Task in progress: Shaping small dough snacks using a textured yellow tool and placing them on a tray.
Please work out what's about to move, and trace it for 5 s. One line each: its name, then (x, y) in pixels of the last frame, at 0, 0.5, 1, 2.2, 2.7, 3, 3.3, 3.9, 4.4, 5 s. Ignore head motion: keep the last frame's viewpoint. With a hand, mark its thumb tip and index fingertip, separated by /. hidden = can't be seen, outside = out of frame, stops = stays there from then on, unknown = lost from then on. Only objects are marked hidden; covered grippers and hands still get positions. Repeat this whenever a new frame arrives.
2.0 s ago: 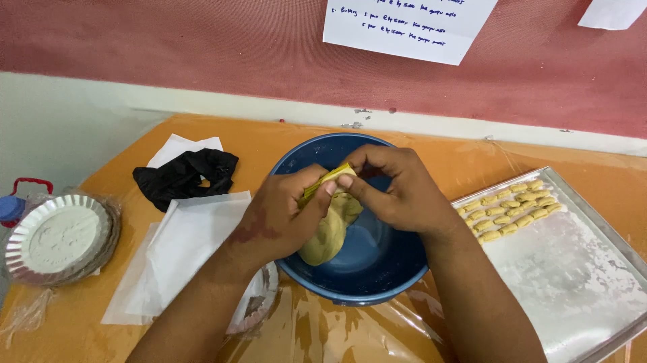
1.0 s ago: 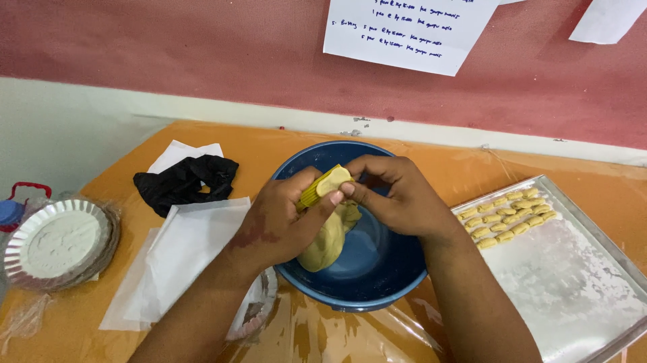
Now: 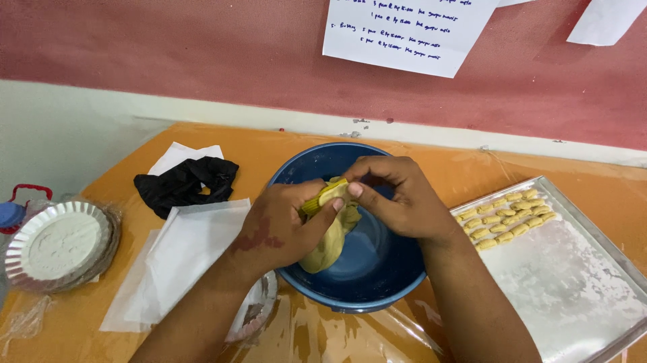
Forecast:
yellow ridged plastic paddle: (316, 199) (330, 182) (313, 198) (314, 195) (316, 196) (318, 197) (316, 200) (311, 196) (315, 198) (319, 176)
left hand: (334, 202)/(325, 215) (323, 180)/(334, 203) (329, 185)/(324, 217) (332, 198)/(329, 204) (332, 201)/(328, 208) (330, 196)/(329, 212) (335, 199)/(331, 208) (327, 192)/(325, 204) (333, 202)/(328, 208) (313, 165)/(303, 156)
right hand: (348, 180)/(343, 191) (347, 182)/(337, 172) (345, 179)/(332, 181) (346, 184)/(335, 174) (345, 183)/(335, 179) (351, 175)/(334, 181) (348, 179)/(336, 185) (356, 184)/(336, 169) (351, 177)/(340, 179) (340, 202)/(326, 186)

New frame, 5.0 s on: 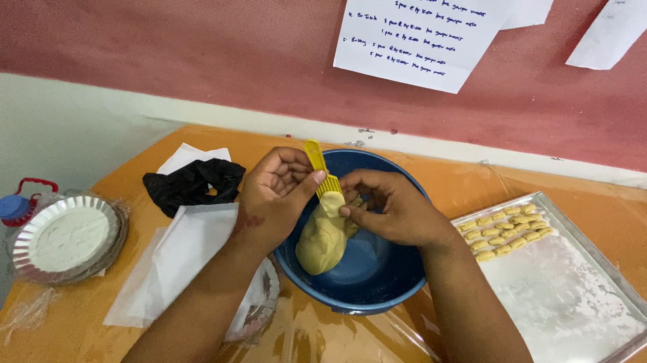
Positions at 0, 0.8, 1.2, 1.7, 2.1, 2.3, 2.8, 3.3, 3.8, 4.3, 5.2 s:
yellow ridged plastic paddle: (326, 182) (353, 163) (348, 168) (344, 169) (343, 183) (342, 187) (345, 180) (342, 186) stops
small dough piece: (332, 204) (346, 190) (342, 192) (342, 193) (342, 207) (340, 210) (342, 207) (339, 212) (340, 218) (341, 216) (340, 222)
left hand: (321, 171)/(312, 162) (336, 200)/(338, 206) (337, 200)/(338, 205) (341, 200)/(335, 198) (335, 208)/(333, 188) (336, 203)/(335, 173) (336, 200)/(336, 179) (333, 197)/(338, 190) (332, 199)/(333, 207) (335, 202)/(335, 208) (332, 200)/(327, 215)
right hand: (345, 208)/(332, 192) (353, 187)/(355, 160) (351, 192)/(350, 165) (344, 206)/(340, 176) (348, 199)/(345, 173) (346, 202)/(343, 185) (351, 196)/(348, 185) (348, 195)/(345, 187) (347, 201)/(345, 190) (347, 192)/(345, 190) (344, 195)/(345, 204)

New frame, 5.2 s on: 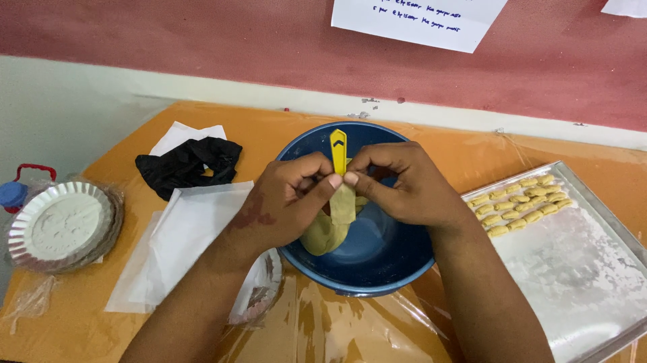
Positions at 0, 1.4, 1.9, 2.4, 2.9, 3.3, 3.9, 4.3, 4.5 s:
yellow ridged plastic paddle: (340, 166) (365, 150) (369, 149) (364, 144) (342, 181) (335, 139) (361, 159) stops
small dough piece: (343, 203) (356, 181) (357, 180) (357, 171) (367, 208) (358, 136) (376, 143) stops
left hand: (333, 179)/(329, 196) (344, 194)/(332, 213) (346, 197)/(332, 214) (349, 197)/(338, 209) (334, 172)/(338, 169) (305, 141)/(298, 141) (340, 187)/(350, 183) stops
right hand: (347, 174)/(347, 183) (359, 159)/(363, 157) (351, 172)/(355, 159) (374, 138)/(363, 148) (351, 177)/(346, 188) (359, 160)/(389, 89) (376, 135)/(375, 128) (379, 135)/(375, 133) (382, 136)/(376, 136)

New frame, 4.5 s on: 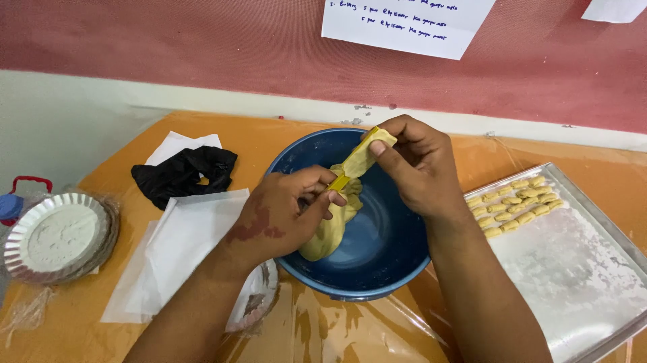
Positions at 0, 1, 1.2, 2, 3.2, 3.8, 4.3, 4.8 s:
small dough piece: (368, 151) (367, 158) (367, 156) (366, 147) (358, 136) (361, 134) (367, 133) (366, 130)
right hand: (372, 142)/(366, 142) (378, 139)/(361, 141) (380, 144)/(357, 139) (362, 146)/(359, 146) (345, 163)/(368, 98) (355, 149)/(380, 95) (358, 148)/(381, 96) (362, 145)/(390, 96)

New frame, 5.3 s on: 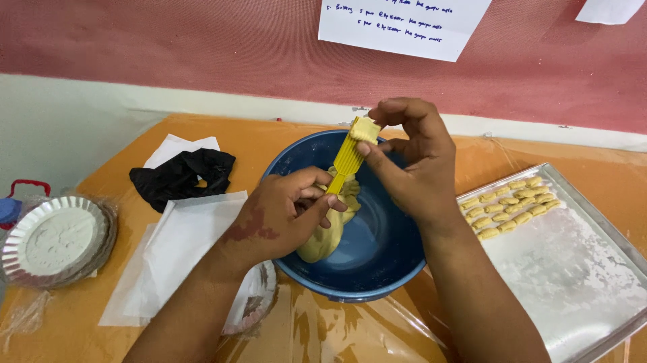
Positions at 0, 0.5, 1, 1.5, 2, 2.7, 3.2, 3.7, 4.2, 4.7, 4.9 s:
yellow ridged plastic paddle: (349, 160) (352, 159) (353, 157) (353, 158) (350, 147) (348, 145) (350, 146) (353, 148) (354, 148) (341, 139) (310, 129)
small dough piece: (365, 130) (371, 126) (377, 119) (460, 84) (574, 141) (550, 225) hidden hidden hidden (487, 255) (487, 255)
left hand: (334, 199)/(337, 193) (335, 200)/(341, 194) (334, 197)/(341, 192) (334, 201)/(339, 192) (338, 196)/(337, 189) (332, 195)/(330, 186) (332, 194)/(331, 185) (333, 194)/(336, 192) (334, 195)/(335, 193) (331, 186)/(327, 176) (321, 180)/(316, 157)
right hand: (360, 145)/(384, 108) (385, 121)/(379, 117) (382, 126)/(382, 106) (457, 96)/(462, 86) (553, 145)/(561, 133) (548, 232)/(539, 221) (518, 254)/(501, 260) (490, 253)/(490, 252) (489, 253)/(487, 252) (510, 233)/(508, 225) (482, 200)/(480, 196)

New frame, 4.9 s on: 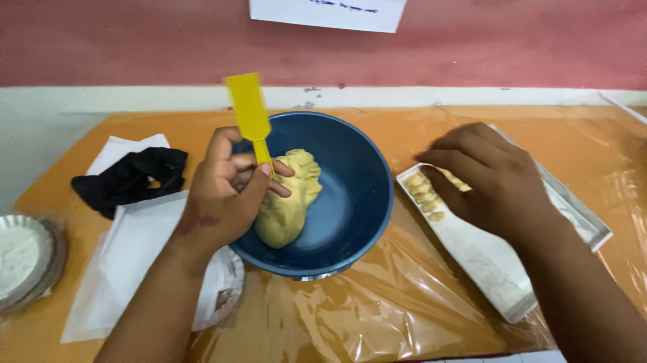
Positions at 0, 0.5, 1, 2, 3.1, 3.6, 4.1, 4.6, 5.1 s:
yellow ridged plastic paddle: (250, 114) (247, 114) (242, 119) (257, 135) (247, 126) (254, 127) (256, 145) (259, 144) (259, 156)
small dough piece: hidden hidden hidden (273, 161) (305, 115) (308, 108) (262, 151) (267, 151) (274, 155)
left hand: (268, 164)/(261, 142) (237, 153)/(241, 142) (236, 155)/(242, 139) (269, 170)/(272, 156) (251, 150)/(266, 147) (243, 152)/(257, 145) (255, 157)/(271, 145) (258, 151)/(268, 159) (267, 161)/(274, 169)
right hand: (423, 164)/(420, 160) (279, 181)/(266, 174) (302, 166)/(286, 155) (273, 169)/(254, 152) (302, 123)/(284, 111) (305, 109)/(284, 94) (261, 154)/(253, 146) (262, 162)/(270, 125) (277, 146)/(280, 150)

